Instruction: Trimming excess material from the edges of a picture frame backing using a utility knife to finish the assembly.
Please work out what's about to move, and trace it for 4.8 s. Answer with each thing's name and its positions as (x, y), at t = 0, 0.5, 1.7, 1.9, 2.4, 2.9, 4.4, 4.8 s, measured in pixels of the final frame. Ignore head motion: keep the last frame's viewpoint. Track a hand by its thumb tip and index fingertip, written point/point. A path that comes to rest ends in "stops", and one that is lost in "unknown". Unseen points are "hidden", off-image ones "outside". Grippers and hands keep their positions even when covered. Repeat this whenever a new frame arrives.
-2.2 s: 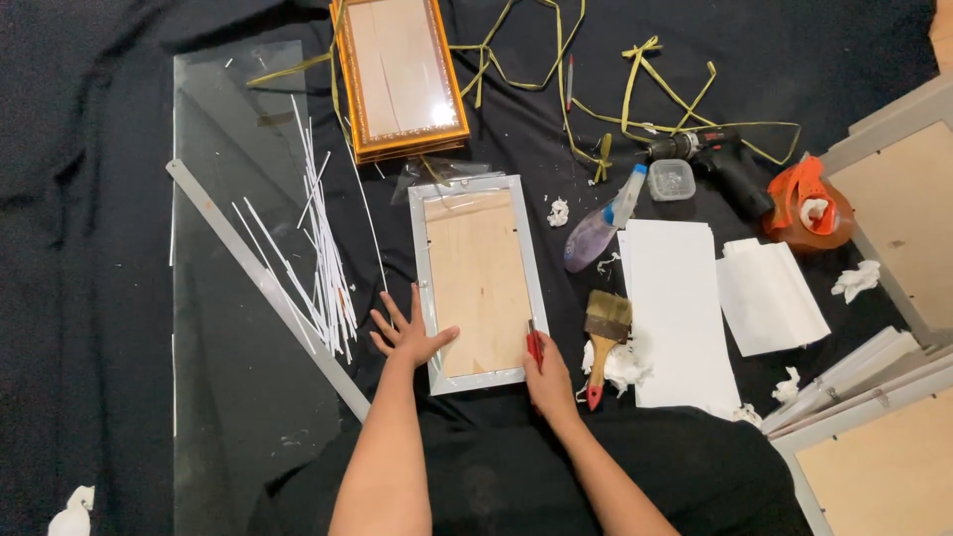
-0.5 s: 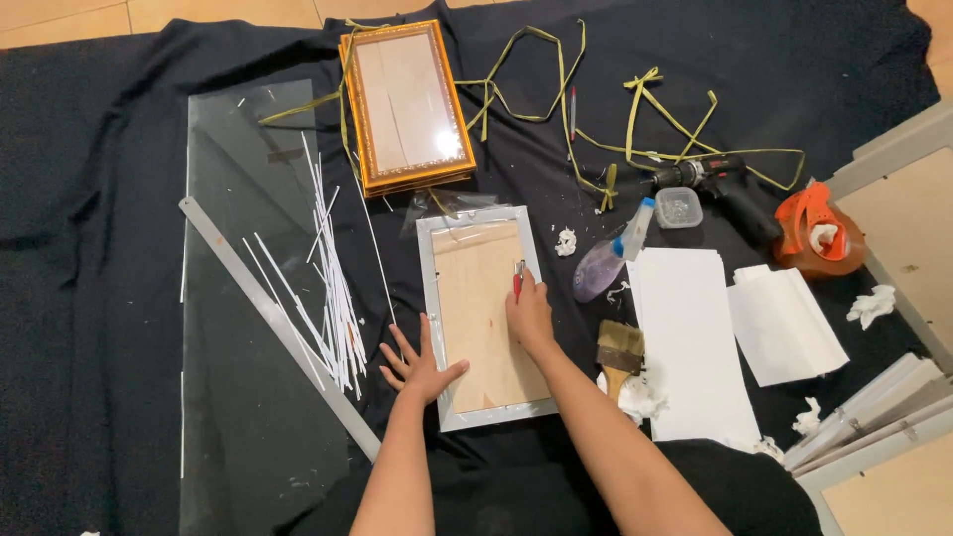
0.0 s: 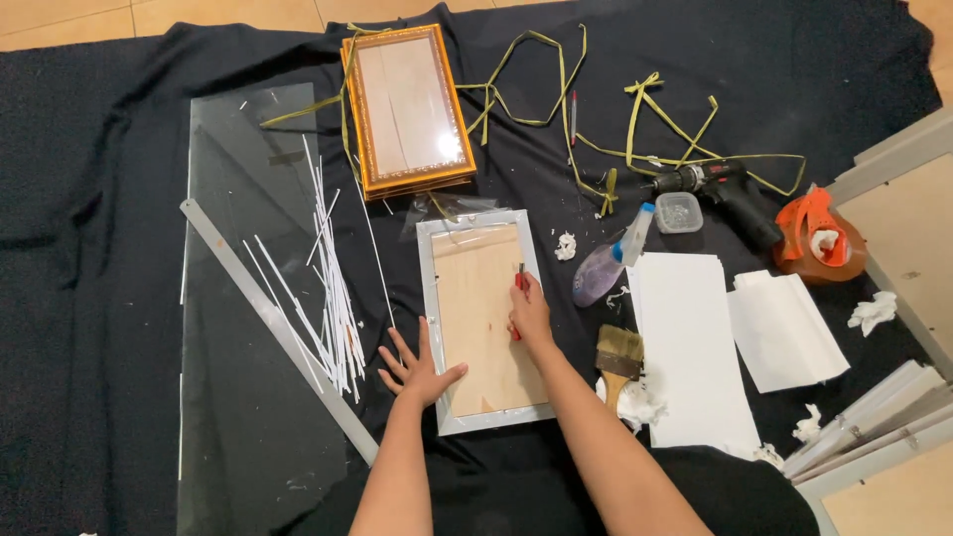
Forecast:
red utility knife: (520, 290) (533, 310) (533, 297) (542, 300) (524, 288) (490, 247) (511, 210) (508, 207)
left hand: (466, 363)/(422, 318) (465, 363)/(422, 317) (453, 346)/(438, 291) (452, 344)/(437, 291) (454, 345)/(439, 289) (437, 339)/(437, 293) (437, 329)/(443, 296) (434, 328)/(442, 295)
right hand: (514, 289)/(525, 276) (529, 283)/(531, 275) (529, 280)/(527, 273) (534, 276)/(530, 270) (511, 293)/(514, 273) (492, 257)/(487, 239) (499, 218)/(499, 214) (499, 212)/(494, 209)

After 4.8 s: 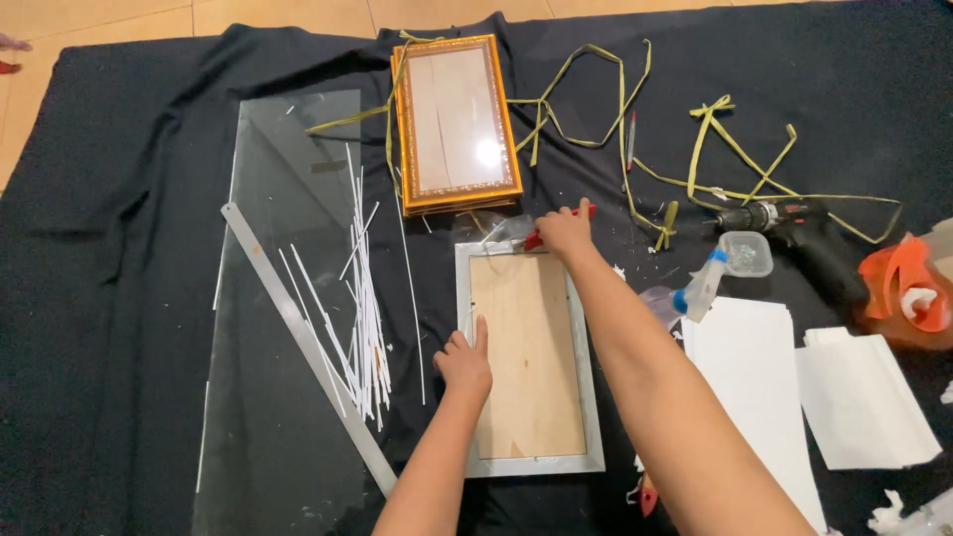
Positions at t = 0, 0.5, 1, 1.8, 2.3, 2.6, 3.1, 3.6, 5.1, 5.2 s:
red utility knife: (557, 228) (533, 298) (504, 305) hidden hidden hidden (544, 307) (577, 361) (539, 384) (523, 403)
left hand: (471, 353)/(481, 318) (471, 358)/(476, 310) (485, 374)/(463, 312) (476, 357)/(468, 312) (483, 356)/(474, 327) (483, 346)/(474, 328) (495, 375)/(470, 310) (482, 313)/(469, 312) (444, 325)/(437, 328) (479, 354)/(453, 344)
right hand: (547, 233)/(542, 229) (529, 306)/(526, 291) (512, 317)/(500, 294) (493, 315)/(492, 306) (466, 334)/(481, 304) (457, 317)/(477, 299) (528, 313)/(540, 292) (581, 377)/(582, 358) (547, 401)/(545, 381) (536, 411)/(530, 396)

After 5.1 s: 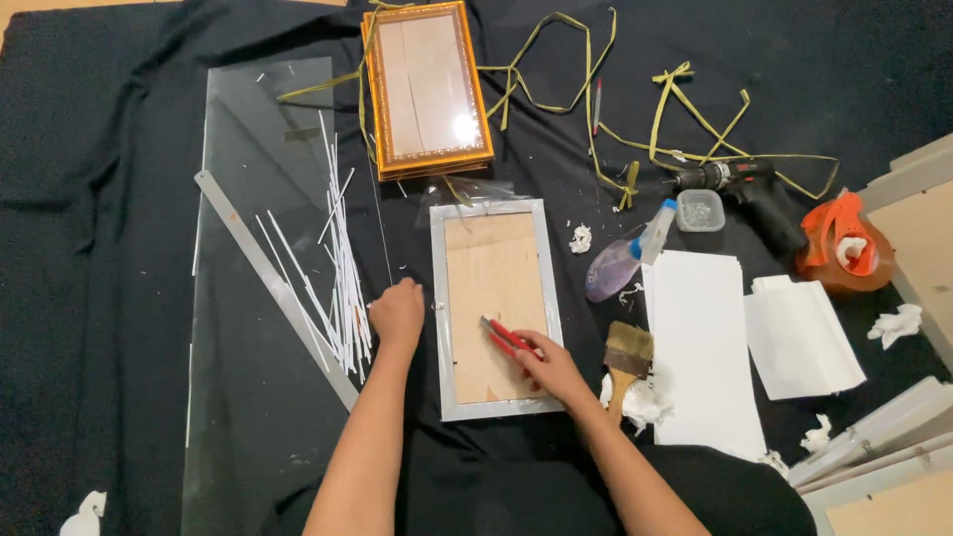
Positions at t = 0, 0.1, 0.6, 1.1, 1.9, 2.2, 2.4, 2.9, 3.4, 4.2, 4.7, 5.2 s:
red utility knife: (509, 339) (495, 360) (486, 366) (482, 372) (460, 363) (466, 373) (454, 369) (468, 387) (435, 377) (566, 356) (588, 340) (592, 340)
left hand: (417, 288)/(410, 292) (452, 315)/(427, 307) (454, 329)/(432, 327) (455, 330)/(438, 321) (453, 329)/(439, 322) (453, 331)/(441, 321) (453, 330)/(440, 322) (456, 328)/(439, 321) (449, 329)/(439, 320) (449, 326)/(433, 331) (451, 352)/(432, 318) (448, 350)/(428, 313)
right hand: (517, 354)/(515, 337) (507, 365)/(502, 353) (501, 372)/(492, 356) (486, 376)/(485, 361) (457, 393)/(462, 362) (466, 383)/(466, 372) (447, 402)/(457, 369) (468, 404)/(467, 372) (409, 407)/(441, 361) (551, 378)/(573, 331) (556, 362)/(574, 327) (556, 361)/(574, 329)

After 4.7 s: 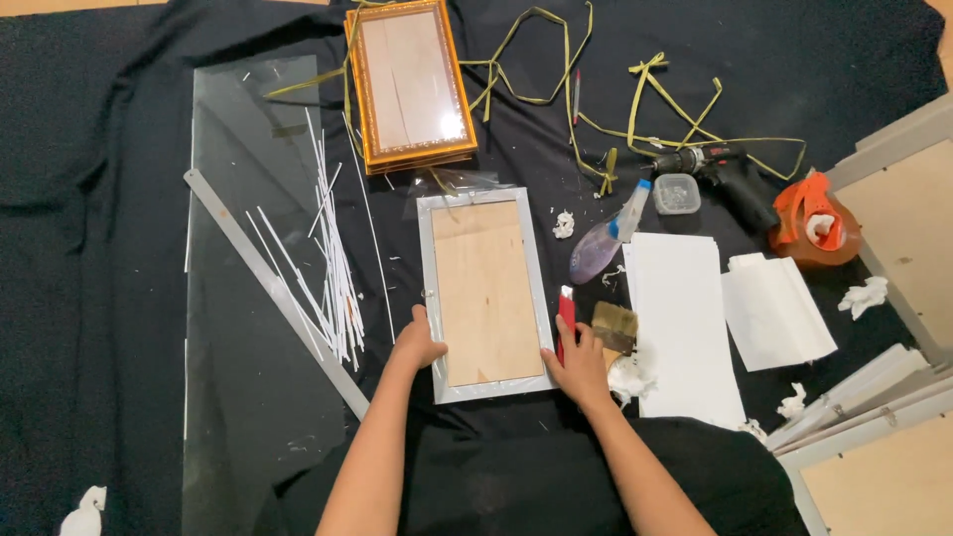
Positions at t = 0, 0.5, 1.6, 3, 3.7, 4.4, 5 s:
left hand: (441, 347)/(422, 314) (438, 345)/(418, 310) (438, 348)/(415, 310) (435, 258)/(419, 260) (425, 256)/(414, 252) (439, 234)/(440, 232) (468, 214)/(465, 203)
right hand: (541, 352)/(558, 318) (541, 351)/(558, 320) (534, 336)/(550, 333) (509, 371)/(487, 412) (515, 245)/(536, 240) (510, 256)/(530, 247) (510, 254)/(529, 247)

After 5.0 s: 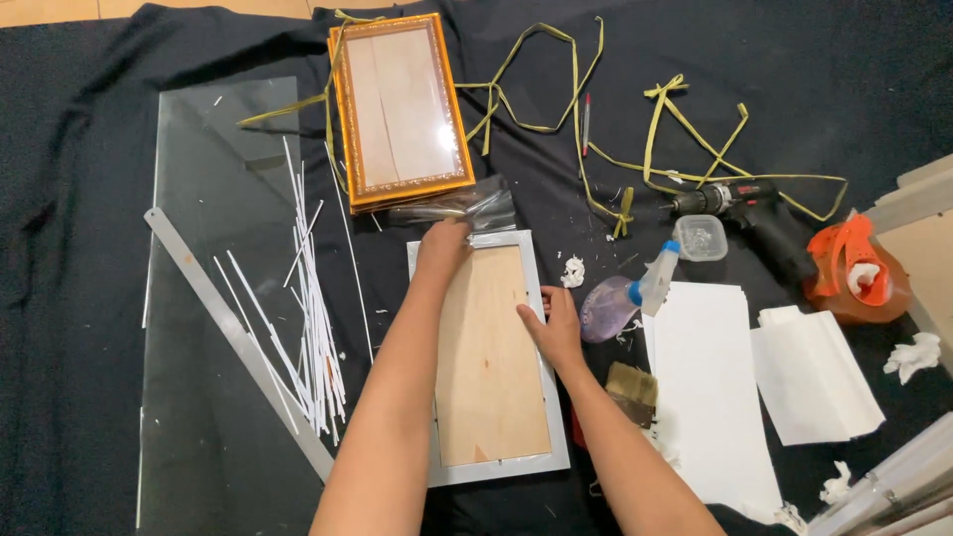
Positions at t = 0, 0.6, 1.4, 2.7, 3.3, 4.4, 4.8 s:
red utility knife: (578, 429) (578, 429) (592, 419) (575, 476) (565, 469) (584, 467) (569, 460)
clear plastic film: (462, 207) (454, 209) (431, 292) stops
left hand: (469, 249)/(465, 236) (460, 241)/(459, 242) (432, 370)/(392, 346) (459, 383)/(414, 343) (459, 384)/(414, 343) (532, 352)/(548, 347) (531, 355)/(548, 345)
right hand: (516, 304)/(538, 292) (517, 307)/(540, 295) (567, 402)/(586, 374) (558, 417)/(565, 386) (557, 417)/(558, 379) (570, 400)/(566, 371) (559, 421)/(556, 384)

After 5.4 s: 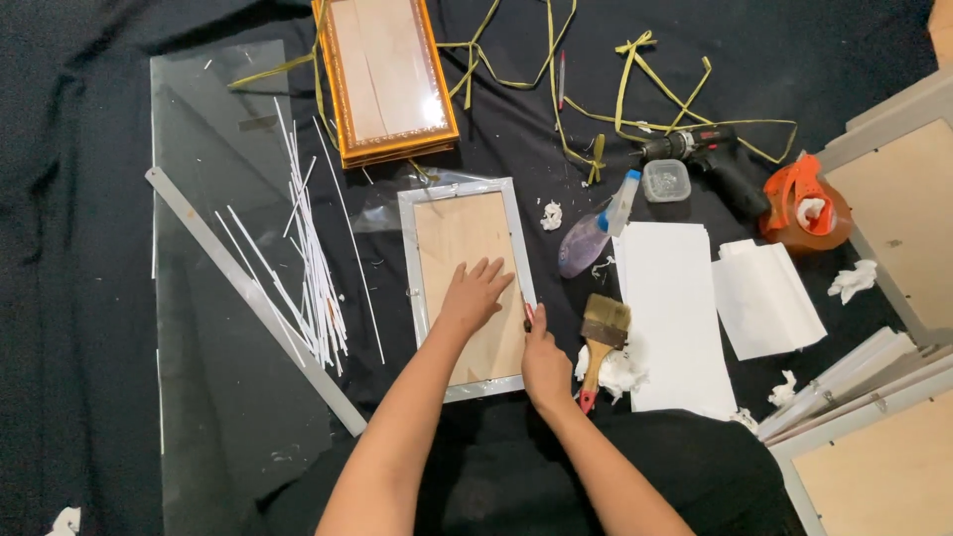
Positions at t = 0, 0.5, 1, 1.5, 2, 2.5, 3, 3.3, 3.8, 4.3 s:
red utility knife: (529, 322) (526, 323) (552, 349) (550, 328) (542, 313) stops
plywood backing board: (471, 289) (471, 289) (471, 289) (471, 289) (471, 289) (473, 275) (396, 288) (347, 305) (359, 306) (356, 306)
left hand: (496, 309)/(511, 275) (494, 308)/(509, 275) (506, 290)/(518, 288) (514, 278)/(522, 281) (507, 289)/(518, 282) (416, 311)/(403, 287) (346, 330)/(340, 314) (299, 338)/(295, 324) (376, 351)/(368, 334) (421, 368)/(411, 347)
right hand: (531, 338)/(539, 312) (531, 339)/(532, 313) (549, 333)/(541, 311) (546, 336)/(545, 311) (507, 327)/(516, 318) (529, 313)/(529, 299) (489, 331)/(485, 320) (549, 339)/(549, 324) (553, 346)/(557, 322) (545, 342)/(539, 317)

